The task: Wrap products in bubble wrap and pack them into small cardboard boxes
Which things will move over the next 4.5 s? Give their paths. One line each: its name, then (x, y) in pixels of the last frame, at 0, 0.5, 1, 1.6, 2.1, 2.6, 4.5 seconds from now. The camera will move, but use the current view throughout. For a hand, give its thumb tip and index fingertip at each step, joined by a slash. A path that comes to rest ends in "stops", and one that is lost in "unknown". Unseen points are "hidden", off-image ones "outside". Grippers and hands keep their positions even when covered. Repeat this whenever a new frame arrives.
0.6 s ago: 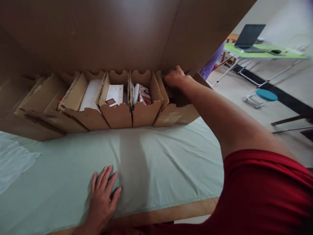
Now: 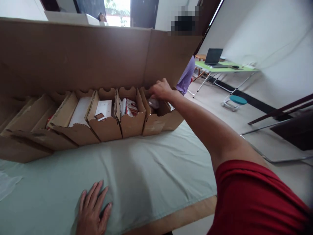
crumpled clear bubble wrap piece: hidden hidden hidden hidden hidden (170, 96) (89, 218)
whitish bubble wrap piece: (154, 103) (154, 103) (154, 103) (154, 103) (154, 103) (154, 103) (125, 173)
left hand: (106, 203)/(108, 188) (106, 201)/(108, 186) (106, 200)/(109, 187) (107, 200)/(108, 187) (107, 199)/(109, 187) (106, 199)/(108, 188) (80, 215)/(83, 195)
right hand: (151, 94)/(154, 93) (164, 106)/(164, 104) (169, 106)/(165, 105) (165, 104)/(163, 102) (165, 107)/(159, 102) (174, 88)/(172, 90) (107, 167)/(112, 165)

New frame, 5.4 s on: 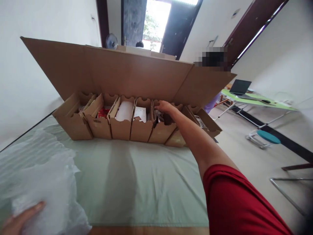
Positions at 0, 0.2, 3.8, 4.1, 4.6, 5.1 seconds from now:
crumpled clear bubble wrap piece: (83, 205) (74, 207) (40, 175) stops
whitish bubble wrap piece: (78, 186) (59, 189) hidden hidden hidden hidden
folded white bubble wrap piece: (157, 112) (158, 114) (38, 156) stops
small bubble wrap pouch: hidden hidden hidden (152, 111) (106, 169) (88, 183)
right hand: (155, 108)/(156, 107) (155, 105)/(157, 106) (148, 120)/(148, 121) (156, 102)/(156, 106) (119, 162)/(124, 165) (124, 111)/(119, 114)

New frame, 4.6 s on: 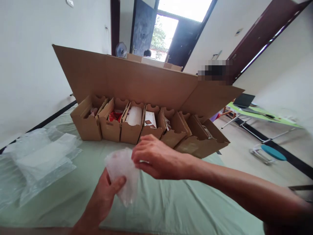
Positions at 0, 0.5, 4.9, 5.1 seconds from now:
long clear bubble wrap sheet: (134, 116) (133, 117) (128, 218) (135, 208)
small bubble wrap pouch: (122, 173) (100, 187) (9, 159) (32, 153)
left hand: (127, 178)/(126, 164) (96, 181)/(96, 176) unknown
right hand: (136, 167)/(141, 171) (135, 116)/(128, 119) (134, 193)/(139, 196) (142, 193)/(146, 198)

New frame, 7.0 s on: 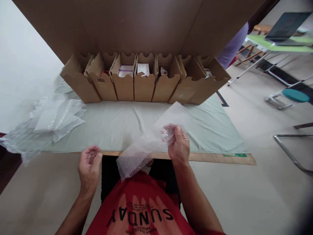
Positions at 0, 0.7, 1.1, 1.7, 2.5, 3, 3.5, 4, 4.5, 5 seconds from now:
long clear bubble wrap sheet: (153, 140) (146, 133) (148, 134) (154, 140) (153, 136) (149, 131) (147, 130) stops
left hand: (104, 152)/(99, 147) (130, 135)/(131, 134) (133, 130)/(132, 132) (141, 158)/(141, 158) (119, 130)/(116, 130) (122, 130)/(115, 121) (121, 123)/(120, 123) (135, 127)/(134, 117) (140, 134)/(140, 125) (133, 140)/(133, 131)
right hand: (176, 125)/(170, 126) (154, 137)/(149, 135) (160, 129)/(158, 130) (178, 123)/(177, 120) (191, 145)/(190, 144) (189, 134)/(190, 132) (158, 134)/(160, 126) (158, 132)/(160, 125) (183, 135)/(183, 131) (176, 134)/(177, 136)

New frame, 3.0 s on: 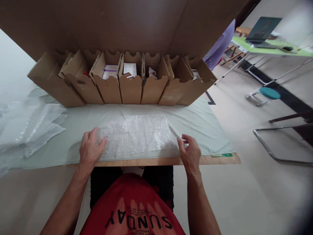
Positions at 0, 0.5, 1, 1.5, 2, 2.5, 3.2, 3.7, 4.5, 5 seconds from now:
long clear bubble wrap sheet: (137, 136) (135, 134) (136, 137) (137, 137) (135, 136) (134, 138) (138, 138) (130, 138) (123, 136) (126, 137)
left hand: (107, 137)/(100, 127) (106, 129)/(105, 129) (122, 132)/(120, 121) (128, 139)/(128, 129) (120, 146)/(121, 136) (128, 149)/(129, 137) (146, 157)/(147, 145) (142, 154)/(143, 146) (109, 141)/(106, 133) (113, 145)/(110, 135)
right hand: (177, 137)/(178, 134) (147, 138)/(149, 129) (147, 136)/(148, 128) (172, 137)/(172, 134) (165, 137)/(166, 138) (164, 138)/(167, 132) (171, 135)/(171, 137) (156, 134)/(157, 135) (110, 136)/(112, 137) (142, 134)/(143, 131)

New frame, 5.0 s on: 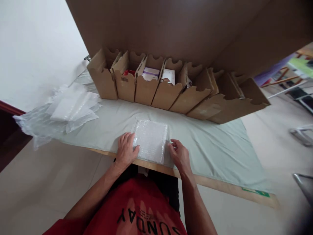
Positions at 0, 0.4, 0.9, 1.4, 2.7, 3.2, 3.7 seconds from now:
long clear bubble wrap sheet: (150, 140) (152, 141) (152, 142) (165, 130) (167, 144) stops
left hand: (137, 144)/(136, 134) (139, 144)/(139, 133) (139, 142)/(139, 133) (141, 141)/(141, 132) (152, 147)/(150, 147) (151, 141)/(149, 143) (150, 136)/(149, 132)
right hand: (168, 143)/(168, 140) (166, 141)/(167, 138) (167, 141)/(168, 146) (176, 147)/(174, 148) (182, 159)/(180, 157) (183, 156)/(183, 152) (181, 153)/(186, 146)

